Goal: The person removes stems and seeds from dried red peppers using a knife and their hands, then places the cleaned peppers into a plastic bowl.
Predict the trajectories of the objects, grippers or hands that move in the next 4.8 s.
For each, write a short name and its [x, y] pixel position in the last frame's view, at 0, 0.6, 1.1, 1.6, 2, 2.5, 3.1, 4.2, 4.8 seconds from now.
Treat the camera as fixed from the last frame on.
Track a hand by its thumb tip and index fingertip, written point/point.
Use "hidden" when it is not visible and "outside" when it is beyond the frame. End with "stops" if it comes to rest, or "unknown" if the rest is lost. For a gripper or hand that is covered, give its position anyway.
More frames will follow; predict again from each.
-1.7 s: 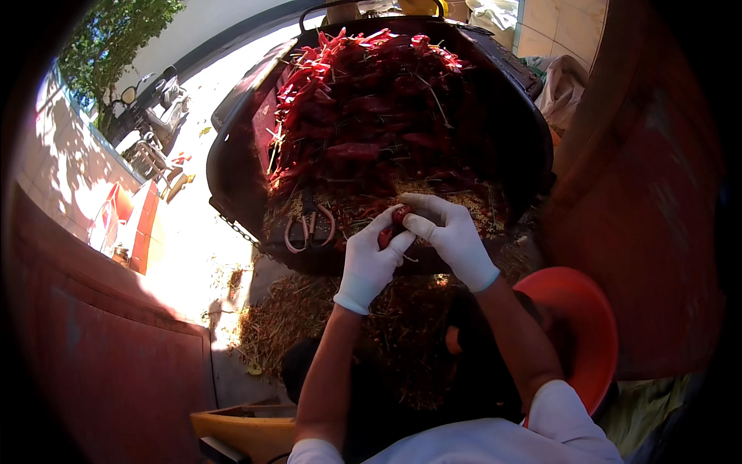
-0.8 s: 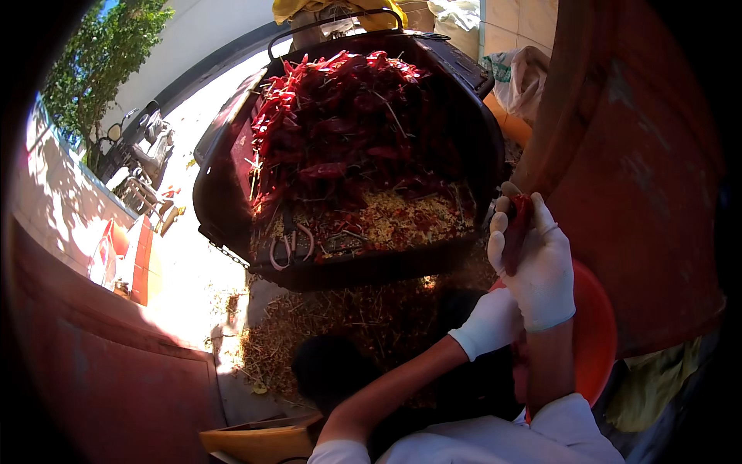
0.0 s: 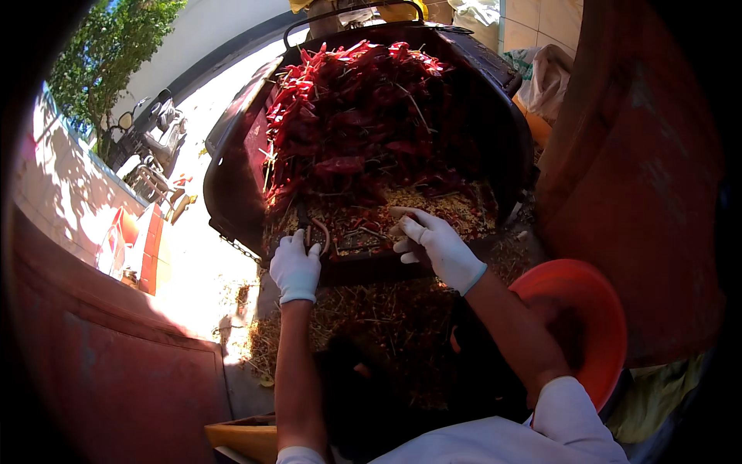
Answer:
scissors with pinkish loop handles: [307, 227] [308, 237] [378, 245] [386, 251] [383, 260] [387, 261] [382, 266] [394, 277] [402, 253]
dried red pepper: [413, 237] [424, 215] [433, 201] [431, 206] [421, 222] [428, 216] [424, 214] [437, 209] [437, 224]
left hand: [316, 246]/[298, 231] [317, 250]/[296, 224] [383, 258]/[377, 231] [385, 269]/[387, 238] [387, 273]/[386, 247] [394, 272]/[389, 248] [395, 276]/[392, 255] [414, 274]/[415, 258] [398, 263]/[400, 239]
right hand: [405, 218]/[395, 214] [419, 222]/[410, 208] [429, 208]/[426, 190] [436, 210]/[428, 193] [434, 222]/[419, 208] [435, 221]/[425, 202] [433, 218]/[426, 199] [439, 213]/[431, 197] [442, 217]/[429, 218]

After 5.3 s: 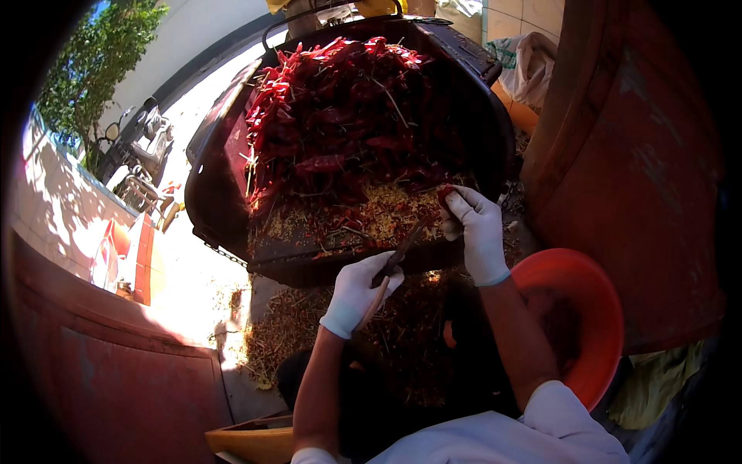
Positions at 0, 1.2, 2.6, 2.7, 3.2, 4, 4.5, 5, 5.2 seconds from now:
scissors with pinkish loop handles: [391, 266] [380, 251] [379, 254] [378, 254] [380, 253] [297, 242] [276, 238] [269, 241] [269, 241]
dried red pepper: [446, 197] [407, 229] [404, 233] [403, 234] [401, 233] [424, 213] [403, 227] [371, 211] [335, 216]
left hand: [398, 275]/[395, 253] [389, 261]/[385, 223] [384, 265]/[382, 224] [384, 263]/[382, 223] [380, 263]/[380, 230] [297, 252]/[286, 231] [280, 240]/[269, 236] [367, 223]/[365, 209] [339, 218]/[337, 210]
right hand: [444, 197]/[434, 194] [415, 229]/[403, 229] [408, 235]/[398, 233] [409, 236]/[400, 234] [404, 237]/[396, 238] [425, 218]/[418, 207] [405, 232]/[401, 219] [377, 216]/[377, 207] [344, 217]/[342, 205]

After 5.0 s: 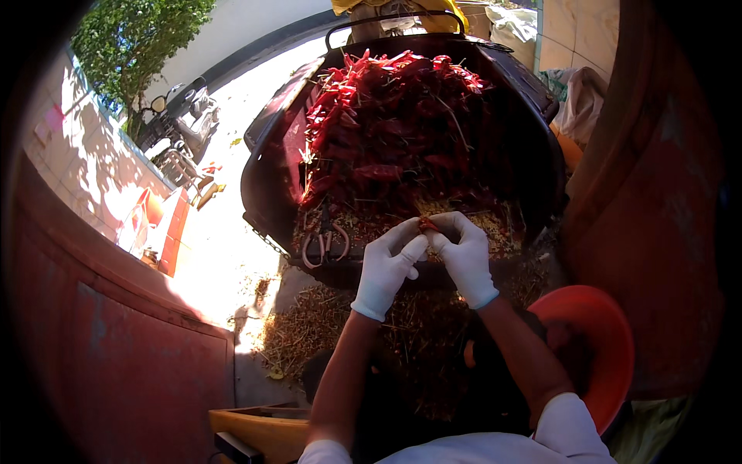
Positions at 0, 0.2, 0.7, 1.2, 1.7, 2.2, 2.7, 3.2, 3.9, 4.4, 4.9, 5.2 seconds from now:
dried red pepper: [425, 225] [391, 224] [356, 244] [368, 265] hidden hidden hidden hidden hidden hidden hidden hidden
dried red pepper: hidden hidden [410, 194] [408, 206] [377, 239] [385, 254] [371, 248] [366, 251] hidden hidden hidden hidden
dried red pepper: hidden hidden hidden hidden hidden hidden hidden [472, 199] [395, 219] [381, 246] [378, 262] [384, 256]
left hand: [422, 236]/[418, 222] [395, 227]/[392, 219] [346, 244]/[349, 229] [366, 243]/[364, 227] [384, 247]/[373, 235] [396, 261]/[391, 251] [377, 251]/[382, 241] [366, 248]/[364, 220] [395, 241]/[379, 221] [387, 252]/[377, 239] [389, 264]/[380, 254] [399, 262]/[388, 252]
right hand: [431, 231]/[431, 222] [400, 227]/[400, 216] [409, 202]/[419, 180] [413, 214]/[422, 204] [392, 242]/[389, 217] [391, 245]/[389, 236] [452, 187]/[444, 183] [478, 205]/[476, 190] [410, 228]/[415, 216] [390, 254]/[381, 228] [387, 258]/[381, 244] [395, 239]/[391, 239]

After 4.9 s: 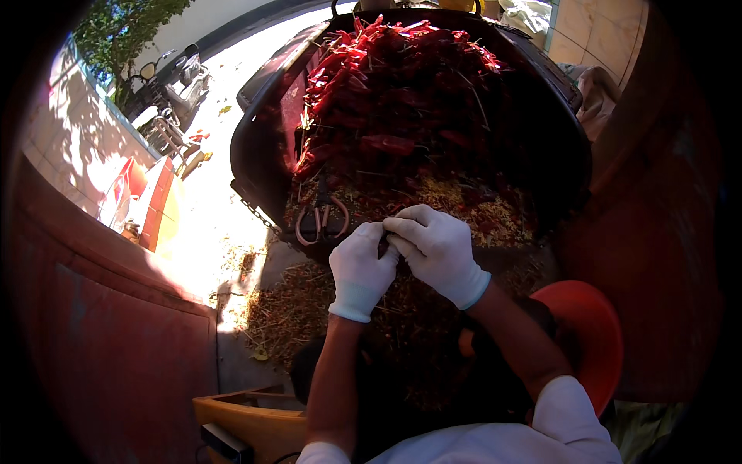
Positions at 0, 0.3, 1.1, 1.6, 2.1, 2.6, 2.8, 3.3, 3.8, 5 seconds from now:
dried red pepper: hidden hidden hidden [470, 192] [471, 184] [392, 222] [400, 232] [403, 235] [401, 256] hidden
left hand: [395, 243]/[385, 232] [407, 242]/[396, 230] [381, 227]/[390, 225] [384, 224]/[386, 210] [402, 220]/[403, 214] [400, 230]/[391, 213] [403, 236]/[398, 220] [415, 246]/[416, 239] [385, 224]/[396, 236] [399, 224]/[388, 214]
right hand: [395, 238]/[391, 222] [407, 217]/[400, 216] [447, 198]/[437, 183] [477, 197]/[476, 181] [465, 185]/[470, 180] [412, 231]/[412, 215] [408, 230]/[415, 217] [419, 217]/[414, 222] [486, 180]/[482, 172] [417, 234]/[410, 213]

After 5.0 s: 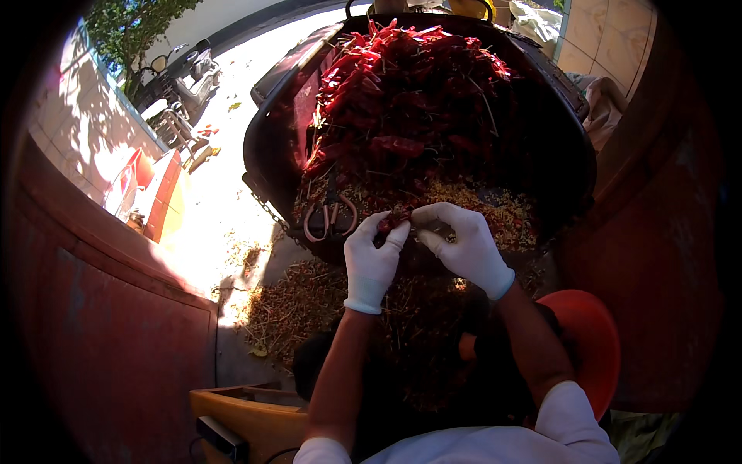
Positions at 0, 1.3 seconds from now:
left hand: [406, 223]/[395, 214] [409, 225]/[409, 221]
right hand: [424, 235]/[418, 214] [460, 190]/[455, 187]

